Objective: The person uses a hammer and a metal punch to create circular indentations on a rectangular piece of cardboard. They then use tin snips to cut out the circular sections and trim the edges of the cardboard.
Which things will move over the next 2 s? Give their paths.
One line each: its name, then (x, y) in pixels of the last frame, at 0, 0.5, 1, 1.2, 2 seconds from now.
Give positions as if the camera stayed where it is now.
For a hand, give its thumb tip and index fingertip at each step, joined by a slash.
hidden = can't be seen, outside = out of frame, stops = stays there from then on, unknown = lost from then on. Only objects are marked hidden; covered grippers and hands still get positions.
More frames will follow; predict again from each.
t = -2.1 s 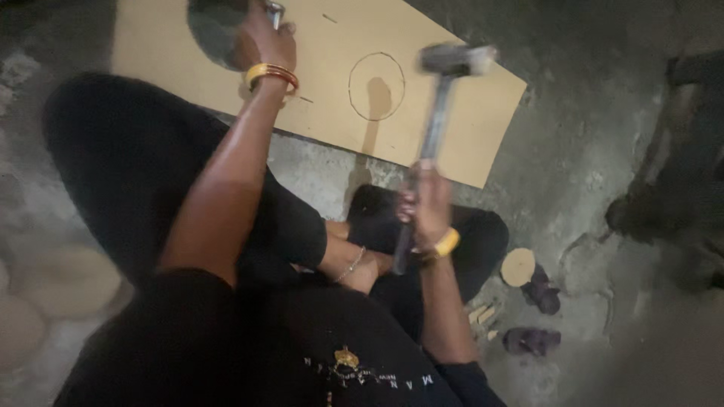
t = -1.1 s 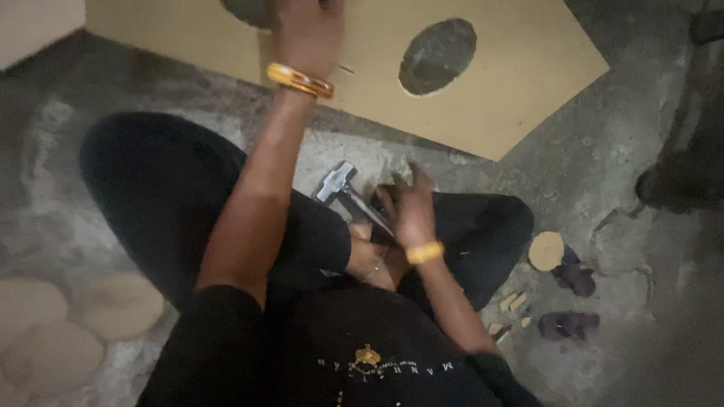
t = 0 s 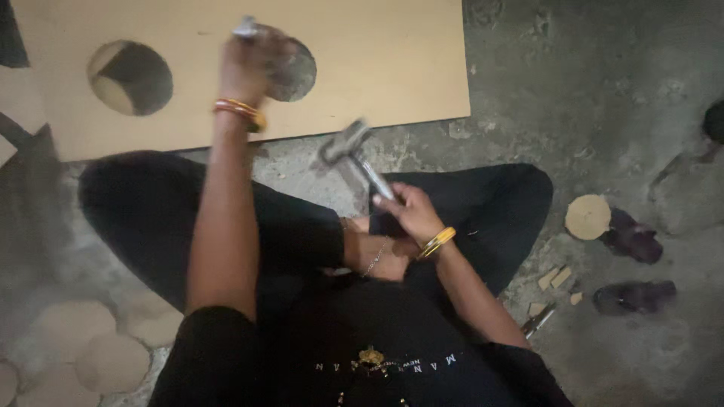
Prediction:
steel hammer: (373, 179) (388, 181) stops
metal chisel punch: (249, 32) (346, 69) (351, 73) (352, 72) (359, 71)
left hand: (267, 29)/(272, 32) (352, 64)/(353, 65) (356, 67)/(358, 70) (354, 67)/(357, 68) (359, 73)/(364, 69)
right hand: (377, 201)/(380, 200) (379, 181)/(379, 187) stops

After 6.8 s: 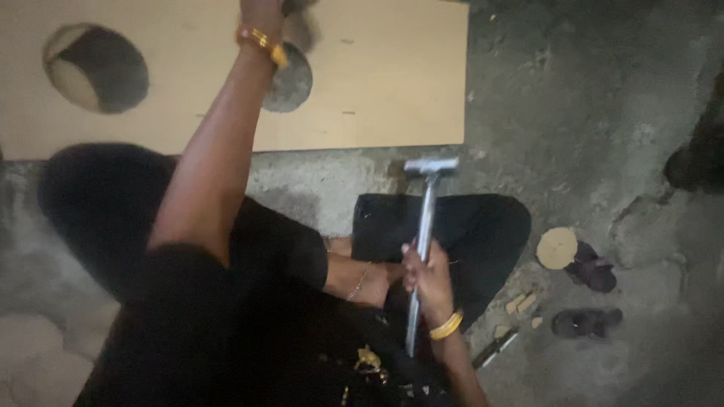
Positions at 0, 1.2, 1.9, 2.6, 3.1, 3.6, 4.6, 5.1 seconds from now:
steel hammer: (424, 237) (389, 213) (389, 216) (390, 215) (389, 212) (587, 133) (381, 219) (381, 218)
metal chisel punch: hidden (299, 83) (291, 105) (294, 107) (322, 108) (351, 110) (307, 99) (310, 99)
left hand: outside (315, 67)/(312, 68) (293, 105)/(295, 104) (297, 109)/(298, 106) (327, 118)/(325, 108) (341, 118)/(340, 105) (316, 102)/(321, 98) (320, 103)/(323, 101)
right hand: (406, 246)/(415, 248) (372, 221)/(379, 223) (374, 230)/(378, 229) (373, 228)/(378, 229) (381, 207)/(382, 211) (690, 244)/(706, 241) (367, 230)/(375, 228) (367, 229)/(375, 229)

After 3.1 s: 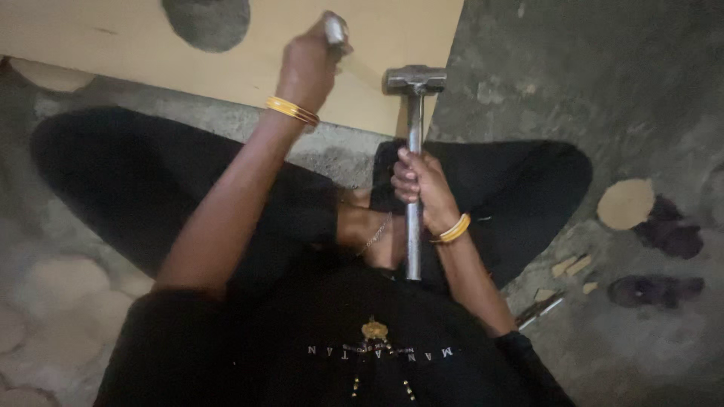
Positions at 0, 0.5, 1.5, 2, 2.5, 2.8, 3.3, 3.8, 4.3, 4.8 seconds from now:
steel hammer: (414, 156) outside (407, 165) (406, 163) (644, 98) (632, 155) (407, 160) (406, 157) (588, 64) (430, 104)
metal chisel punch: (336, 34) (369, 34) (315, 22) (318, 21) (360, 14) (368, 18) (321, 6) (326, 20) outside outside
left hand: (342, 47)/(339, 34) (358, 45)/(356, 28) (326, 25)/(331, 19) (330, 25)/(334, 23) (359, 28)/(356, 15) (362, 28)/(360, 8) (317, 11)/(311, 1) (314, 8)/(311, 9) (360, 9)/outside (354, 0)/outside
right hand: (404, 150)/(406, 155) outside (390, 177)/(400, 176) (391, 177)/(399, 177) (514, 129)/(539, 115) (475, 114)/(506, 78) (391, 171)/(400, 171) (390, 173)/(396, 170) (504, 114)/(533, 101) (410, 138)/(420, 131)

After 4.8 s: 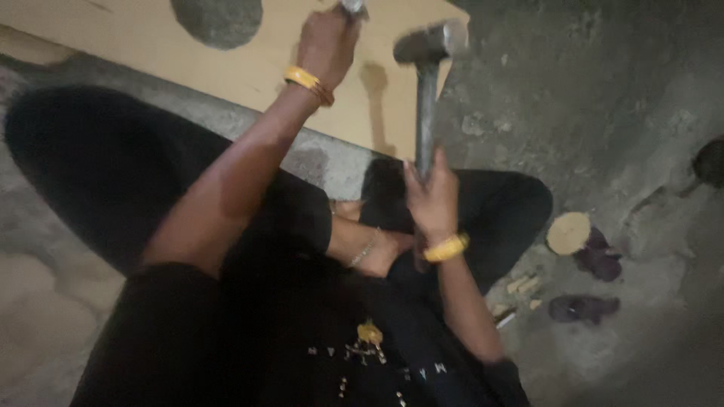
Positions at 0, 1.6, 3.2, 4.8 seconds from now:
steel hammer: (425, 130) hidden (446, 127) (411, 189)
metal chisel punch: (352, 8) (389, 21) (406, 17) (385, 19)
left hand: (362, 22)/(358, 19) (376, 32)/(383, 19) (394, 29)/(403, 16) (377, 3)/(386, 4)

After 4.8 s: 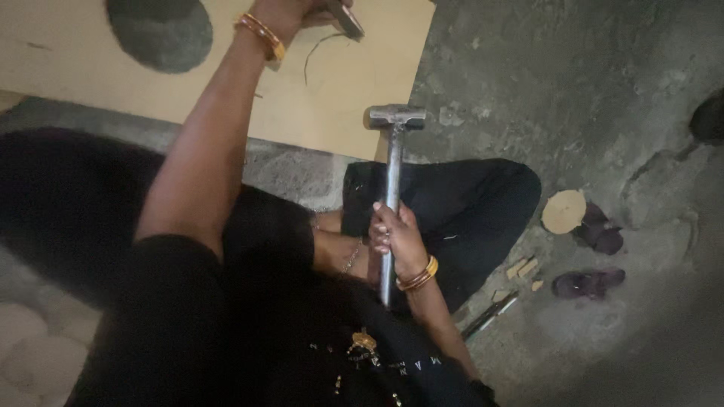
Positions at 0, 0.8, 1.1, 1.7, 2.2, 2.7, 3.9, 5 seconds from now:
steel hammer: (391, 192) (672, 249) (408, 182) (390, 179) (466, 154) (675, 165) hidden (671, 259)
metal chisel punch: (343, 18) (395, 35) (386, 22) (366, 49) (366, 39) (399, 45) (403, 61) (398, 72)
left hand: (332, 2)/(341, 2) (382, 43)/(383, 44) (388, 43)/(390, 29) outside/(352, 24) (375, 19)/(369, 24) (418, 47)/(395, 57) (425, 67)/(401, 68) (423, 76)/(399, 83)
right hand: (377, 205)/(383, 209) (579, 145)/(585, 151) (392, 211)/(397, 213) (372, 205)/(380, 209) (427, 198)/(431, 199) outside unknown

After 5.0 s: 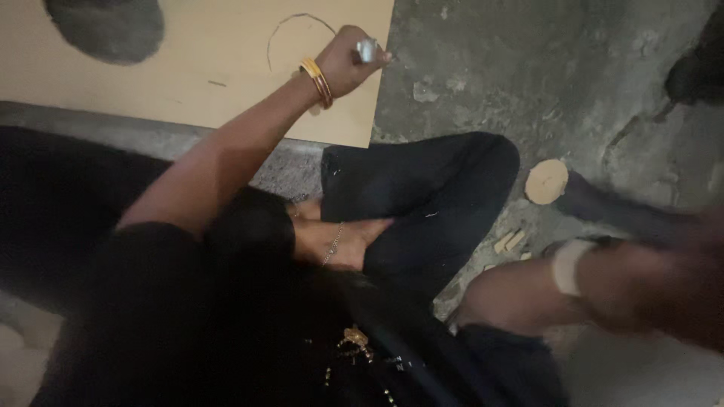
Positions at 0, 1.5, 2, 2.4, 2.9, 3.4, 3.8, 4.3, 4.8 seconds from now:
steel hammer: (633, 215) (504, 127) (434, 194) (453, 173) (676, 192) (421, 180) (356, 189) (353, 182) (635, 89)
metal chisel punch: (364, 52) (368, 71) (320, 50) (328, 49) (357, 84) (294, 9) (217, 47) (234, 54) (286, 62)
left hand: (390, 55)/(367, 63) (384, 72)/(368, 81) (338, 12)/(321, 34) (357, 32)/(340, 50) (379, 87)/(352, 99) (326, 11)/(319, 31) outside/(195, 39) (246, 20)/(239, 45) (312, 50)/(294, 73)
right hand: outside/(690, 236) (447, 172)/(456, 164) (416, 216)/(414, 233) (429, 211)/(424, 217) outside/(716, 288) (404, 211)/(401, 228) (351, 200)/(351, 214) (353, 196)/(351, 214) outside

